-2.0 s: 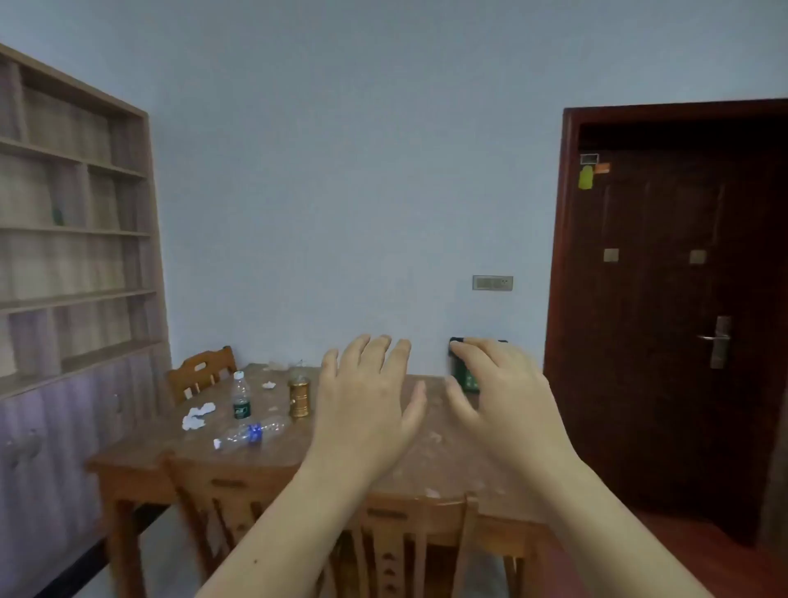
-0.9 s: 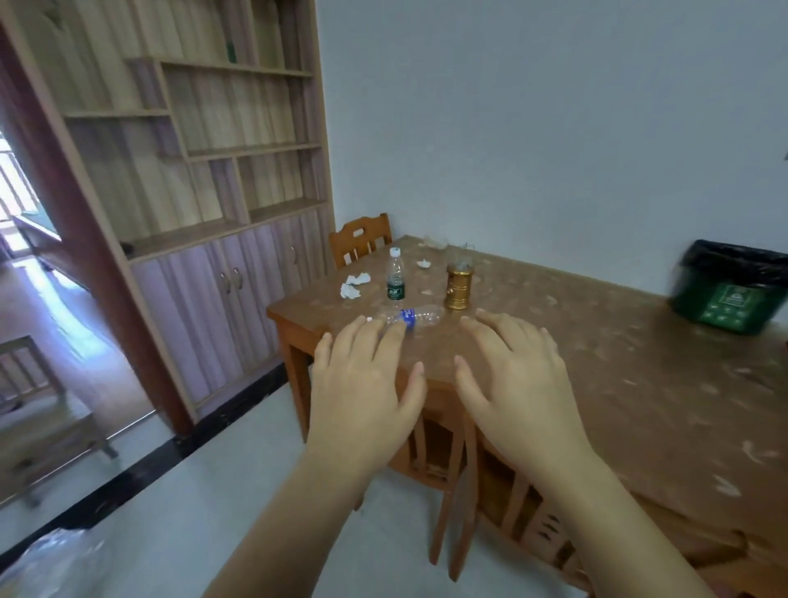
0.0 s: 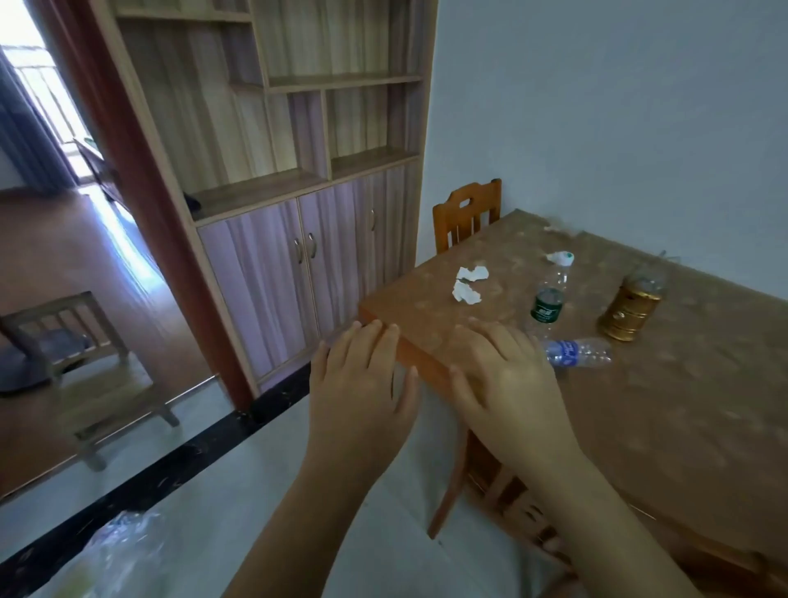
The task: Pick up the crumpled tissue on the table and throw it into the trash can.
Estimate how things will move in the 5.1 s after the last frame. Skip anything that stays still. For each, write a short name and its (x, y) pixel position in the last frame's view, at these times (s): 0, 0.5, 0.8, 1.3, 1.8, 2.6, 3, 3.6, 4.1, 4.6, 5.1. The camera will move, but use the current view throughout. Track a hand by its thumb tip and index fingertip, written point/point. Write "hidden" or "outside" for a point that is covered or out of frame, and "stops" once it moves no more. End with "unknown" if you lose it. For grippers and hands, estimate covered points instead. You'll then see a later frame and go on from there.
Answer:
crumpled white tissue: (473, 274) (473, 274) (473, 274) (473, 274) (473, 274) (478, 276) (472, 280) (452, 272) (457, 233) (481, 237) (560, 377)
crumpled white tissue: (465, 293) (465, 293) (465, 293) (465, 293) (465, 293) (463, 293) (461, 297) (465, 288) (474, 247) (498, 261) (580, 452)
left hand: (408, 371)/(389, 336) (393, 273)/(385, 260) (417, 237)/(412, 230) (429, 228)/(432, 226) (453, 261)/(461, 251) (467, 281)/(478, 276) (460, 286)/(470, 281) (450, 273)/(455, 272) (453, 237)/(458, 229) (474, 238)/(481, 235) (551, 390)/(561, 376)
right hand: (457, 365)/(456, 335) (426, 265)/(431, 252) (448, 231)/(454, 228) (453, 224)/(463, 224) (468, 258)/(476, 266) (457, 288)/(470, 292) (458, 295)/(465, 297) (462, 289)/(466, 287) (471, 251)/(474, 247) (491, 263)/(495, 256) (568, 453)/(567, 438)

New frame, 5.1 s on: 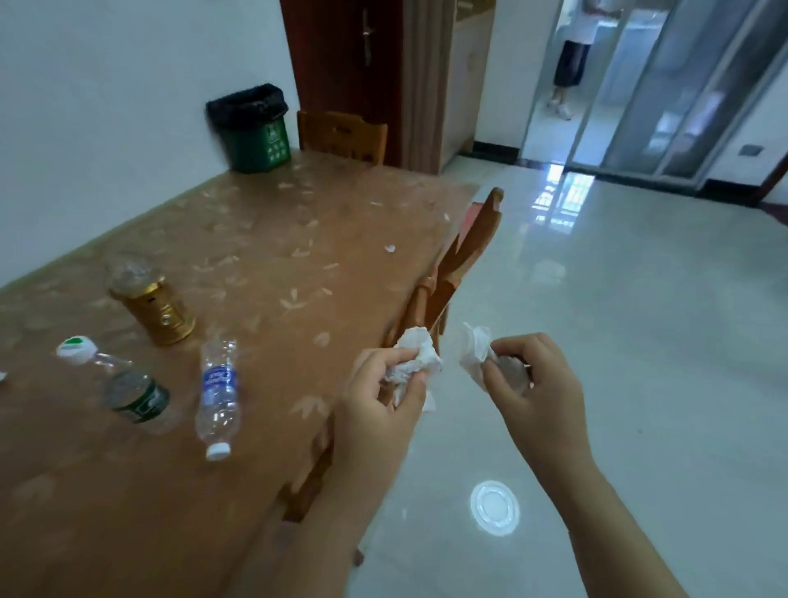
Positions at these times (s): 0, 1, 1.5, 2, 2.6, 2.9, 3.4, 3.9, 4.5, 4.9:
crumpled white tissue: (414, 358) (634, 159) (635, 116) (605, 77) (507, 58) (481, 50) (431, 38) (358, 42) (295, 63) (261, 73)
crumpled white tissue: (480, 351) (666, 168) (663, 124) (622, 82) (516, 53) (487, 49) (431, 38) (356, 45) (292, 59) (261, 70)
left hand: (429, 369)/(422, 354) (637, 168)/(640, 158) (640, 120)/(638, 117) (609, 81)/(607, 78) (509, 61)/(510, 60) (484, 52)/(481, 52) (435, 38)/(432, 41) (361, 41)/(357, 45) (295, 67)/(297, 62) (262, 75)/(259, 75)
right hand: (480, 362)/(487, 357) (666, 174)/(675, 164) (662, 130)/(667, 122) (622, 88)/(626, 81) (517, 59)/(519, 50) (487, 54)/(488, 48) (431, 44)/(432, 38) (356, 50)/(356, 45) (292, 64)/(291, 59) (261, 74)/(260, 70)

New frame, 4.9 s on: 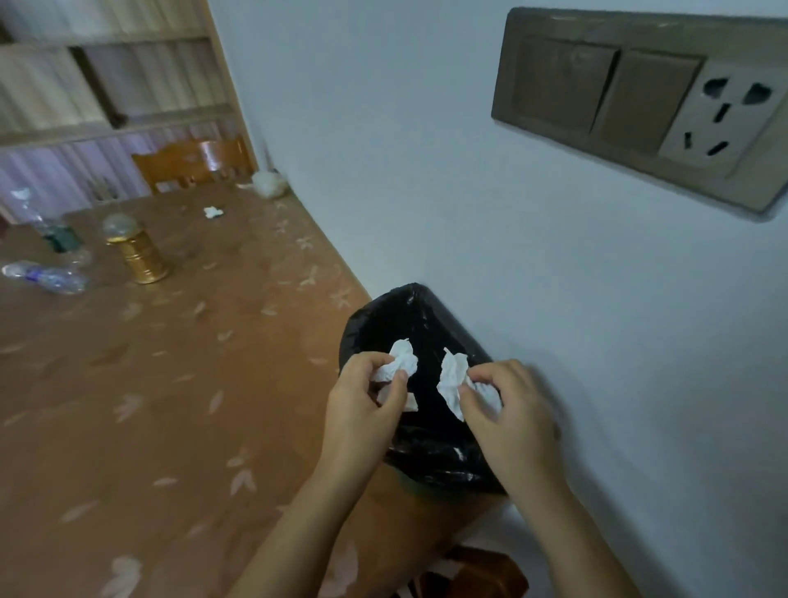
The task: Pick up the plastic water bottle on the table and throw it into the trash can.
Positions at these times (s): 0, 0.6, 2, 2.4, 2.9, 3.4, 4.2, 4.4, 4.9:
left hand: (401, 370)/(400, 363) (332, 434)/(314, 399) unknown
right hand: (463, 389)/(464, 381) (372, 405)/(373, 375) unknown

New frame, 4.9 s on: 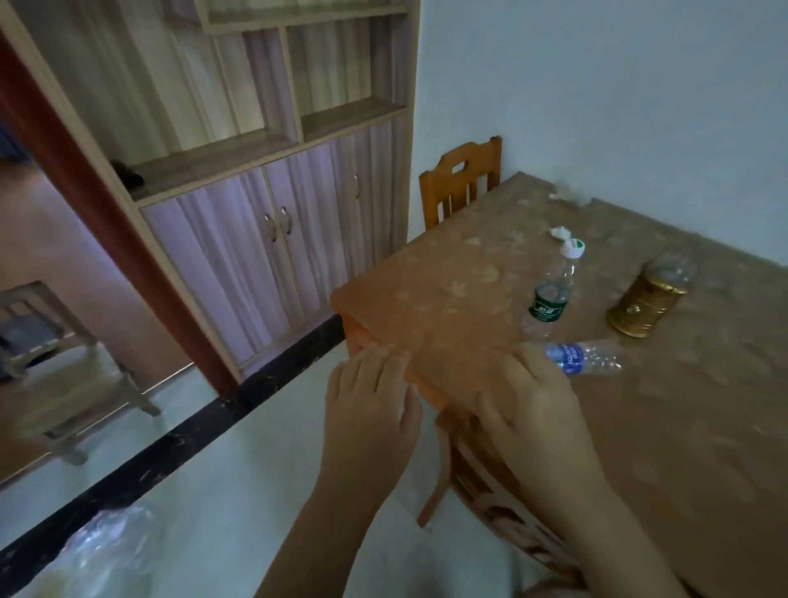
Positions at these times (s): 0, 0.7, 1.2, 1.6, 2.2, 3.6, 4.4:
green-label plastic water bottle: (554, 292) (554, 292) (554, 292) (556, 288) (556, 293) (501, 294) (525, 364)
blue-label plastic water bottle: (570, 359) (570, 359) (559, 360) (557, 364) (558, 371) (603, 384) (657, 490)
left hand: (408, 384)/(403, 355) (530, 272)/(523, 262) (569, 273)/(557, 245) (578, 275)/(569, 254) (573, 269)/(565, 251) (528, 266)/(517, 238) (566, 340)/(567, 302)
right hand: (486, 385)/(481, 353) (574, 337)/(582, 313) (558, 356)/(557, 344) (553, 362)/(552, 346) (550, 362)/(555, 357) (571, 370)/(618, 351) (600, 450)/(701, 455)

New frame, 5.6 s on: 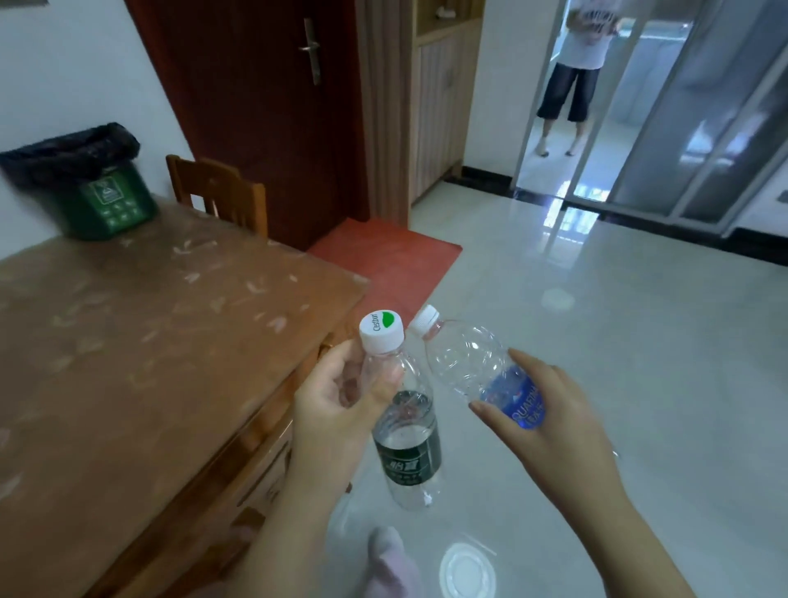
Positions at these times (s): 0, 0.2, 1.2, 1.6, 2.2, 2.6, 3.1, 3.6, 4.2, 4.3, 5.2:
green-label plastic water bottle: (403, 419) (409, 302) (428, 140) (376, 125) (294, 100) (248, 68) (175, 43) (94, 61) (90, 132) (103, 141) (103, 141)
blue-label plastic water bottle: (502, 385) (491, 296) (464, 144) (404, 130) (315, 108) (258, 86) (191, 87) (126, 100) (100, 116) (99, 118) (66, 151)
left hand: (403, 369)/(391, 335) (405, 260)/(401, 243) (424, 120)/(417, 113) (368, 104)/(360, 108) (284, 83)/(274, 86) (236, 53)/(224, 55) (168, 39)/(156, 31) (89, 57)/(69, 45) (99, 129)/(78, 126) (106, 137)/(83, 135) (110, 138)/(89, 149)
right hand: (472, 409)/(504, 353) (463, 305)/(491, 266) (456, 142)/(464, 125) (396, 126)/(400, 114) (309, 100)/(309, 92) (259, 76)/(251, 69) (196, 76)/(181, 70) (128, 89)/(111, 81) (101, 104)/(85, 99) (101, 105)/(85, 100) (70, 139)/(61, 133)

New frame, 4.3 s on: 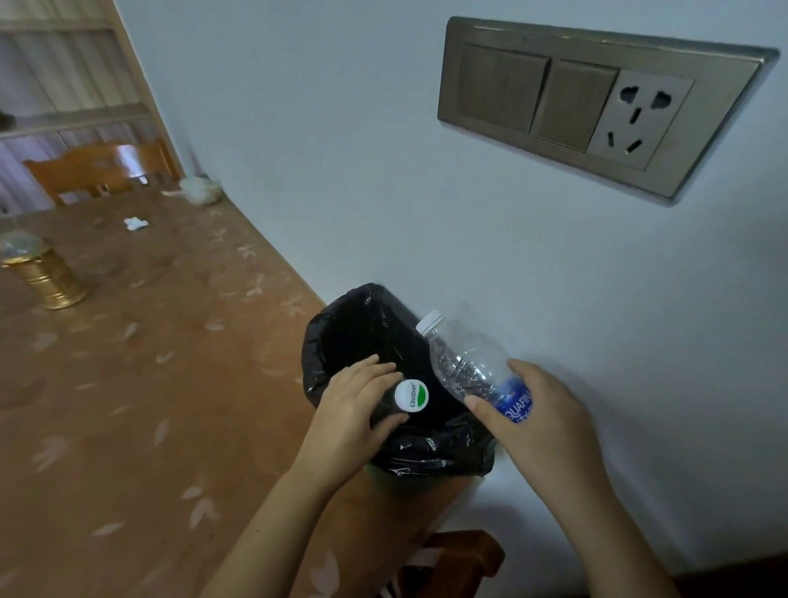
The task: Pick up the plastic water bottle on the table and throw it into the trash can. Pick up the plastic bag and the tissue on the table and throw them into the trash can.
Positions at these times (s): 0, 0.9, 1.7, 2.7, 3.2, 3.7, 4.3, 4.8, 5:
blue-label plastic water bottle: (495, 386) (391, 354) (405, 387) (405, 387) hidden hidden hidden hidden hidden
left hand: (409, 415)/(399, 375) (312, 444)/(288, 407) (312, 459)/(297, 420) outside unknown
right hand: (467, 397)/(506, 357) (368, 361)/(402, 342) (376, 407)/(395, 371) outside unknown

